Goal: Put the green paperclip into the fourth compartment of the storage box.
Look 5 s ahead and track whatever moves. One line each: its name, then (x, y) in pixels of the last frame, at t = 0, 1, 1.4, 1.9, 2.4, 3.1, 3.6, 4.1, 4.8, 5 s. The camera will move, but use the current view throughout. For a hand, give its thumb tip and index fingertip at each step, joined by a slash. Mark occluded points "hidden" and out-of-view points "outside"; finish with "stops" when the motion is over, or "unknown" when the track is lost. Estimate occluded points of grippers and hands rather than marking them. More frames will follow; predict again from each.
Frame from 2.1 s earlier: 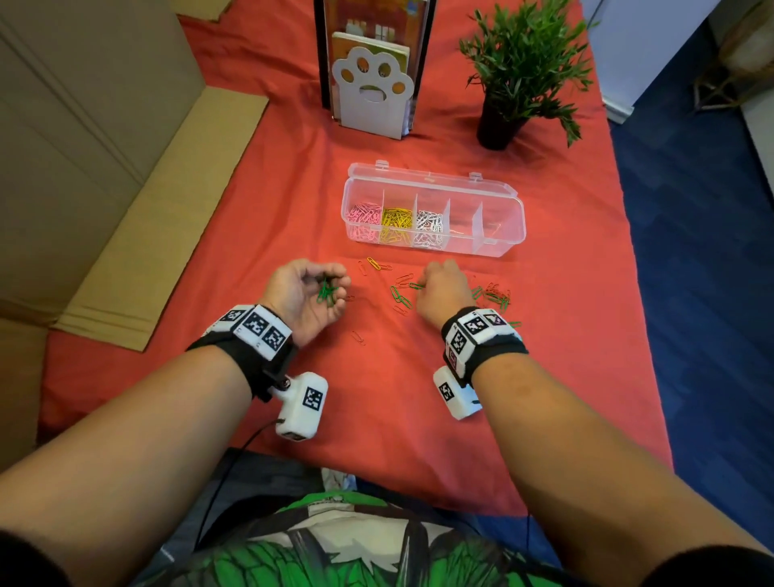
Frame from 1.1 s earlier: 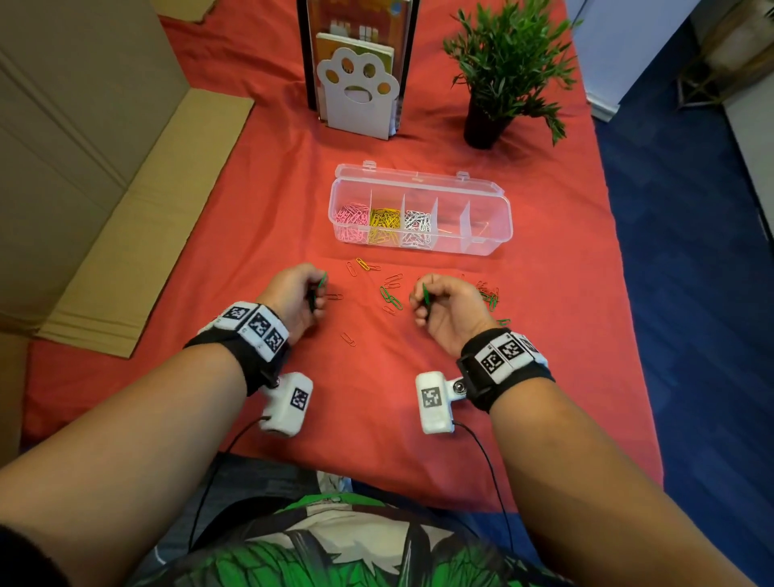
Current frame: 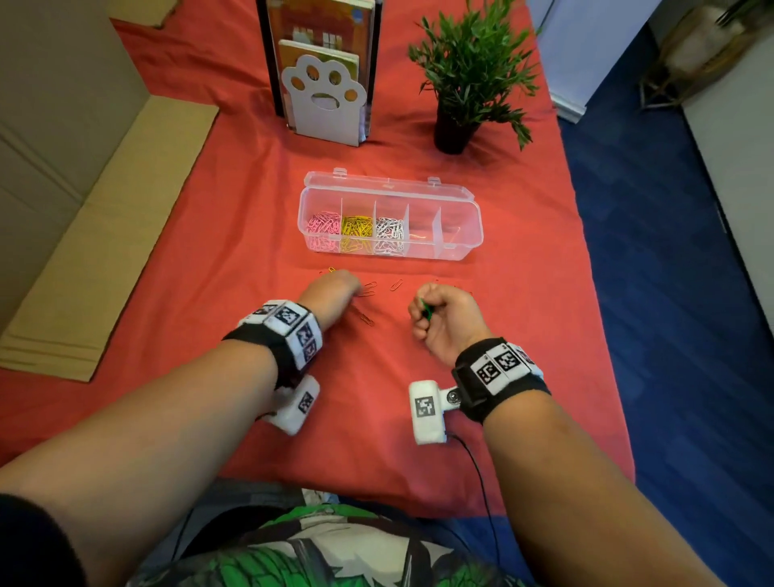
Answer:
left hand: (359, 289)/(363, 302) (378, 221)/(388, 215) (323, 273)/(331, 264) (335, 271)/(339, 269) (364, 200)/(371, 201) (387, 302)/(392, 290) (393, 324)/(392, 295) (391, 352)/(399, 324) (372, 309)/(385, 295) (364, 325)/(365, 315)
right hand: (424, 306)/(423, 302) (471, 224)/(455, 212) (437, 232)/(425, 212) (471, 301)/(458, 286) (470, 298)/(457, 285) (494, 333)/(483, 311) (429, 348)/(418, 313) (441, 313)/(420, 280) (426, 334)/(403, 323) (436, 330)/(414, 319)

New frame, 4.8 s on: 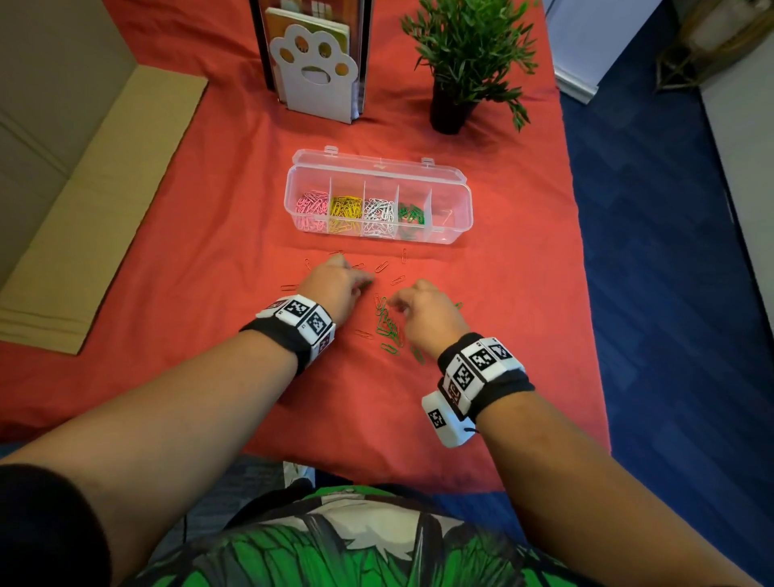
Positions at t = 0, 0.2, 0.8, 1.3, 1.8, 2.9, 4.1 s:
left hand: (358, 291)/(371, 277) (349, 307)/(351, 296) (315, 308)/(324, 301) (342, 309)/(336, 301) (340, 315)/(339, 314) (312, 307)/(310, 313) (378, 328)/(377, 320)
right hand: (410, 317)/(389, 305) (421, 314)/(400, 302) (434, 307)/(423, 300) (413, 320)/(407, 303) (426, 314)/(413, 311) (402, 324)/(398, 327) (416, 351)/(427, 337)

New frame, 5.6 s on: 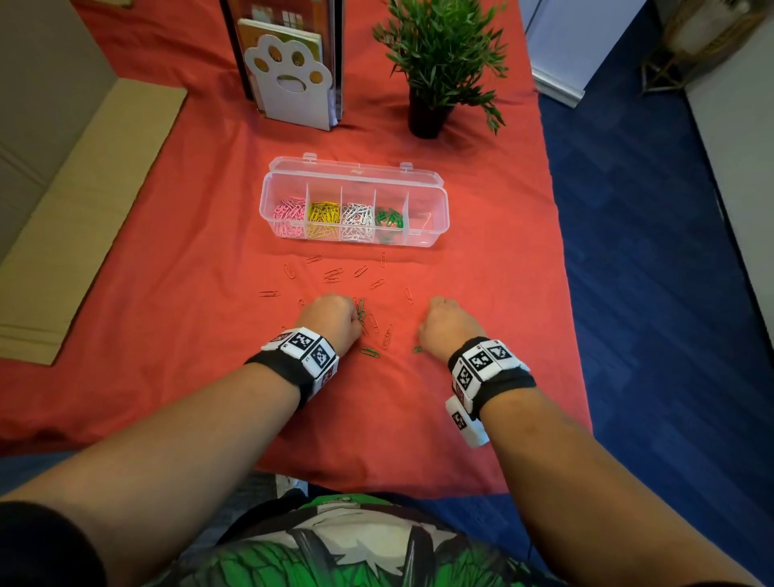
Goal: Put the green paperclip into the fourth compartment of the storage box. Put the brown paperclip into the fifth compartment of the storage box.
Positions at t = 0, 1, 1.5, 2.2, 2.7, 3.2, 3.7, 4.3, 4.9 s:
bunch of green paperclips: hidden (321, 303) (323, 318) (323, 320) (323, 323) (337, 316) hidden hidden (373, 207)
bunch of green paperclips: hidden hidden hidden (401, 341) (398, 312) hidden hidden (412, 330) (435, 309)
left hand: (353, 319)/(353, 323) (322, 285)/(328, 288) (337, 290)/(345, 288) (349, 306)/(340, 304) (342, 302)/(344, 302) (356, 289)/(352, 297) (360, 289)/(361, 297) (364, 297)/(364, 308) (383, 192)/(382, 191)
right hand: (427, 321)/(435, 311) (424, 348)/(419, 334) (420, 347)/(417, 335) (405, 343)/(403, 348) (399, 313)/(402, 312) (380, 328)/(379, 336) (368, 353)/(370, 339) (407, 324)/(404, 325) (435, 280)/(424, 285)

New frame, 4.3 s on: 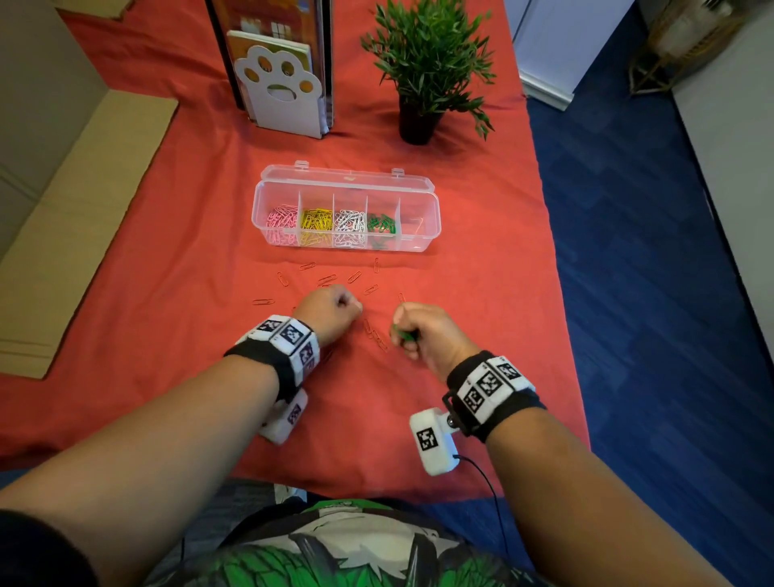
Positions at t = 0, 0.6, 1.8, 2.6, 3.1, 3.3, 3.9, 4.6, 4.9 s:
bunch of green paperclips: (405, 335) (428, 314) hidden hidden hidden hidden hidden hidden hidden
left hand: (357, 303)/(358, 314) (374, 199)/(373, 198) (296, 341)/(300, 328) (298, 346)/(307, 333) (297, 338)/(304, 328) (293, 334)/(306, 326) (293, 321)/(302, 315) (274, 336)/(280, 324) (275, 344)/(277, 337)
right hand: (400, 330)/(398, 330) (428, 285)/(417, 290) (384, 309)/(387, 314) (379, 313)/(370, 310) (362, 324)/(381, 315) (371, 330)/(377, 315) (367, 337)/(366, 323) (330, 355)/(320, 339) (326, 356)/(323, 344)

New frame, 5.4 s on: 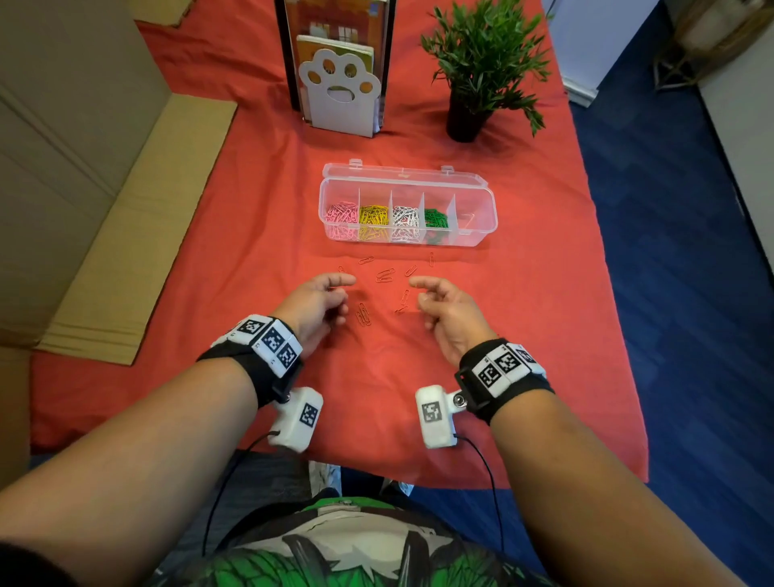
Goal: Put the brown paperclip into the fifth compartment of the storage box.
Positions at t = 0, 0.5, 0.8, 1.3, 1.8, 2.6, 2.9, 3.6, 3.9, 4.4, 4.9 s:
bunch of brown paperclips: hidden hidden hidden (338, 301) (338, 302) (340, 304) (342, 303) (348, 301) (368, 300) (400, 298) (431, 296)
left hand: (344, 294)/(354, 282) (370, 303)/(349, 307) (366, 311)/(361, 310) (339, 288)/(350, 287) (362, 315)/(351, 322) (340, 287)/(354, 289) (331, 283)/(325, 288) (353, 280)/(366, 287) (436, 280)/(437, 291) (461, 291)/(457, 287) (454, 278)/(458, 282)
right hand: (417, 302)/(413, 284) (406, 289)/(420, 280) (408, 294)/(409, 280) (413, 294)/(413, 288) (409, 316)/(403, 307) (415, 306)/(406, 296) (385, 314)/(381, 313) (444, 301)/(438, 289) (501, 311)/(498, 315) (507, 335)/(510, 322) (499, 326)/(499, 326)

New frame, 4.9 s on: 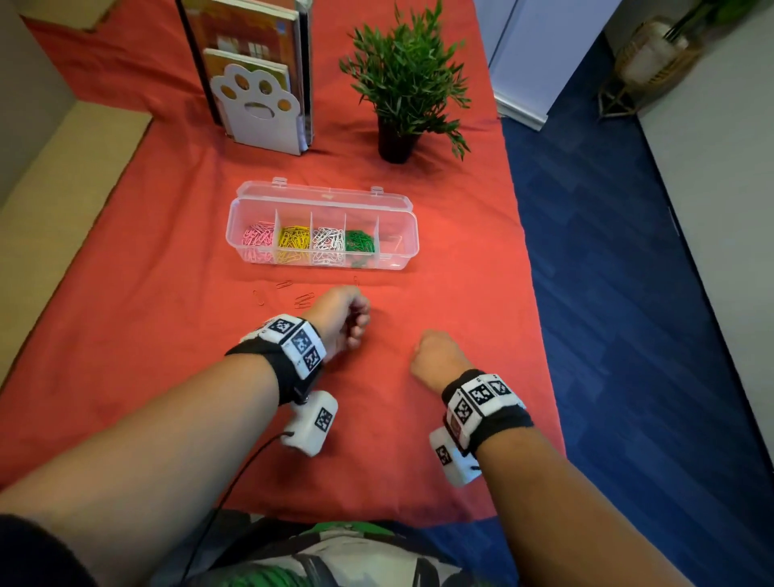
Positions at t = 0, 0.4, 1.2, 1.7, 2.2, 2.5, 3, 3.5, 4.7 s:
bunch of brown paperclips: (352, 322) (325, 326) (394, 243) stops
left hand: (366, 306)/(368, 311) (333, 308)/(348, 307) (354, 248)/(364, 234) (253, 296)/(261, 281) (303, 302)/(299, 282) (296, 305)/(297, 302) (250, 298)/(261, 283) (251, 290)/(268, 296) (306, 307)/(302, 305)
right hand: (418, 354)/(421, 352) (420, 365)/(434, 356) (442, 282)/(430, 279) (392, 240)/(382, 217) (340, 302)/(339, 282) (359, 318)/(349, 311) (363, 314)/(359, 314) (365, 327)/(360, 312) (350, 326)/(350, 325)

